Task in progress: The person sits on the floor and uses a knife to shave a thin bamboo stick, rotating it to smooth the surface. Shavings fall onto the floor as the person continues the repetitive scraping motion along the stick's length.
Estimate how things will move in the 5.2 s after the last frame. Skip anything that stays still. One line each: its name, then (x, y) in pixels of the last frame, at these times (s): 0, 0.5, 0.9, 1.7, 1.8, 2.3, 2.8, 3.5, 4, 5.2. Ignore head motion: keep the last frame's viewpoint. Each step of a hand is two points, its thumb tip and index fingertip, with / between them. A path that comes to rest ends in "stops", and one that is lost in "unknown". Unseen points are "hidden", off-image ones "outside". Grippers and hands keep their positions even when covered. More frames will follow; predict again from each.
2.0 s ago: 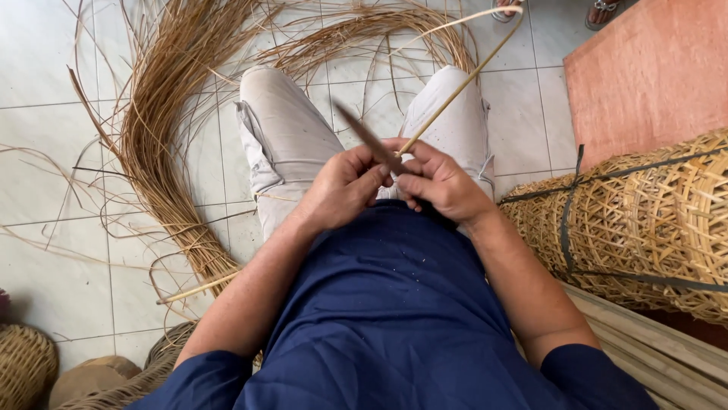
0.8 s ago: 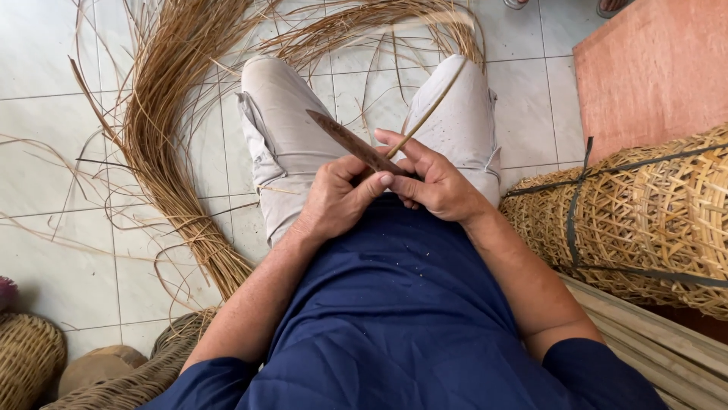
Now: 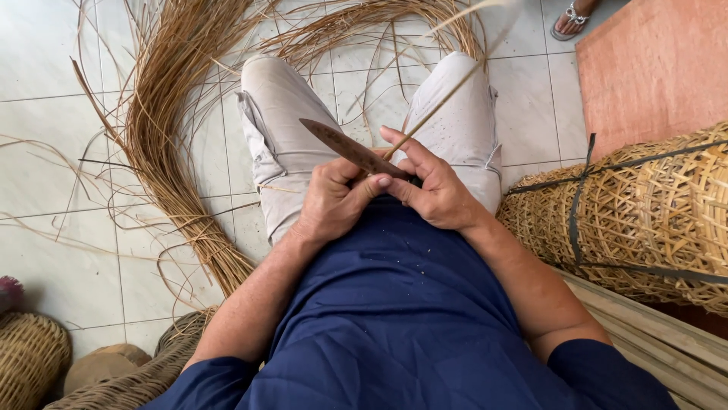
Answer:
knife with black handle: (371, 163) (366, 169) (367, 163) (374, 156) (376, 159) (374, 156) (382, 160) (437, 132) (429, 139) (452, 173)
left hand: (395, 172)/(393, 170) (400, 182)/(401, 181) (387, 170)/(386, 176) (380, 171)/(367, 174) (381, 170)/(380, 172) (381, 171)/(377, 168) (376, 176)/(378, 175) (372, 175)/(376, 170) (378, 176)/(381, 171) (381, 175)/(373, 174)
right hand: (383, 182)/(378, 128) (378, 187)/(368, 132) (378, 181)/(371, 128) (387, 176)/(380, 132) (387, 180)/(379, 133) (384, 177)/(375, 138) (394, 180)/(373, 145) (444, 146)/(404, 141) (441, 125)/(386, 138) (437, 154)/(414, 119)

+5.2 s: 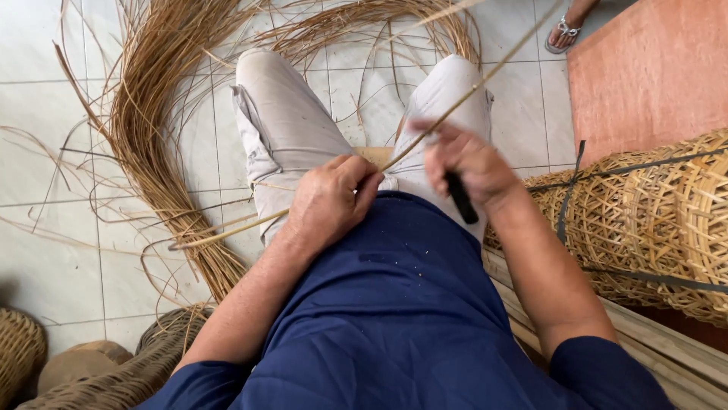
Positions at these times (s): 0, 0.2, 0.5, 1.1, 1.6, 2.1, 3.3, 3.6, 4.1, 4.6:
knife with black handle: (450, 177) (398, 174) (439, 183) (477, 146) (432, 183) (412, 162) (472, 159) (485, 158) (474, 165) (405, 160)
left hand: (380, 177)/(371, 175) (381, 178)/(370, 177) (378, 176)/(365, 178) (373, 174)/(363, 175) (376, 172)/(368, 172) (375, 171)/(367, 171) (359, 174)/(354, 173) (365, 178)/(358, 179) (361, 171)/(354, 176) (371, 176)/(365, 178)
right hand: (437, 157)/(415, 121) (418, 179)/(396, 147) (427, 166)/(404, 131) (474, 104)/(459, 73) (416, 162)/(394, 128) (420, 177)/(397, 138) (461, 125)/(446, 87) (483, 114)/(468, 81) (470, 126)/(453, 92) (416, 175)/(397, 143)

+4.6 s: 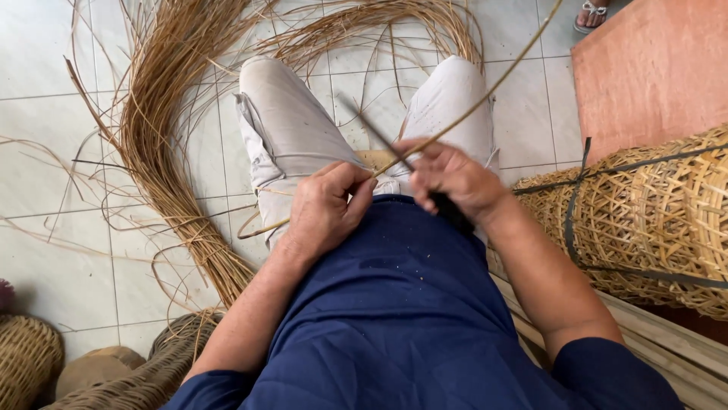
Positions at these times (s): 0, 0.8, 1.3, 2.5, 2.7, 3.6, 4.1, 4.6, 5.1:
knife with black handle: (406, 164) (399, 171) (383, 168) (364, 171) (365, 170) (359, 167) (362, 163) (469, 120) (477, 120)
thin bamboo strip: (389, 166) (392, 162) (387, 163) (381, 156) (383, 152) (377, 152) (380, 153) (383, 146) (387, 167)
left hand: (373, 180)/(367, 182) (375, 182)/(370, 181) (371, 182)/(372, 179) (380, 173)/(382, 174) (377, 173)/(383, 171) (365, 178)/(369, 152) (376, 175)/(368, 171) (352, 169)/(350, 160) (308, 197)/(308, 215)
right hand: (418, 178)/(398, 147) (408, 183)/(387, 150) (395, 186)/(376, 152) (376, 192)/(365, 140) (381, 190)/(373, 141) (378, 189)/(370, 143) (373, 184)/(365, 139) (437, 146)/(445, 110) (455, 146)/(456, 135)

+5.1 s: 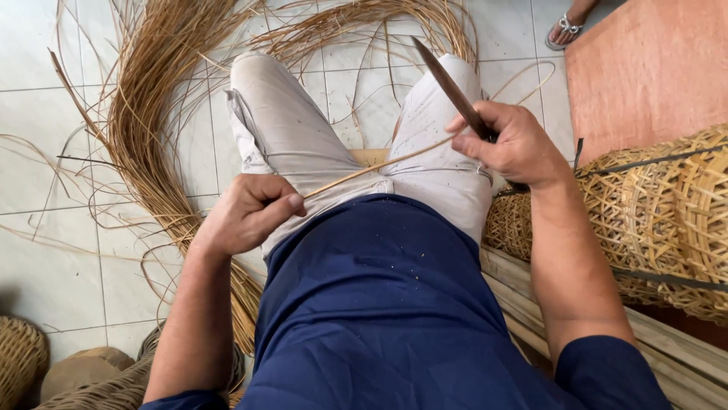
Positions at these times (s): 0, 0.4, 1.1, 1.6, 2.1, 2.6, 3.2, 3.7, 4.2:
knife with black handle: (472, 118) (434, 132) (548, 75) (539, 72) (437, 199) (448, 206) (441, 185) (513, 158) (460, 202)
thin bamboo strip: (381, 166) (373, 158) (381, 133) (414, 159) (386, 168) (391, 178) (406, 194) (440, 184) (442, 187)
left hand: (301, 197)/(301, 214) (325, 182)/(322, 188) (227, 180)/(225, 183) (344, 221)/(356, 225) (366, 203)/(362, 203) (357, 215)/(356, 214) (366, 222)/(357, 220) (395, 201)/(384, 208) (406, 194)/(398, 201)
right hand: (450, 145)/(451, 133) (418, 161)/(415, 144) (513, 85)/(517, 87) (499, 85)/(508, 81) (418, 180)/(393, 147) (434, 189)/(405, 154) (450, 198)/(423, 171) (517, 161)/(496, 136) (467, 206)/(444, 174)

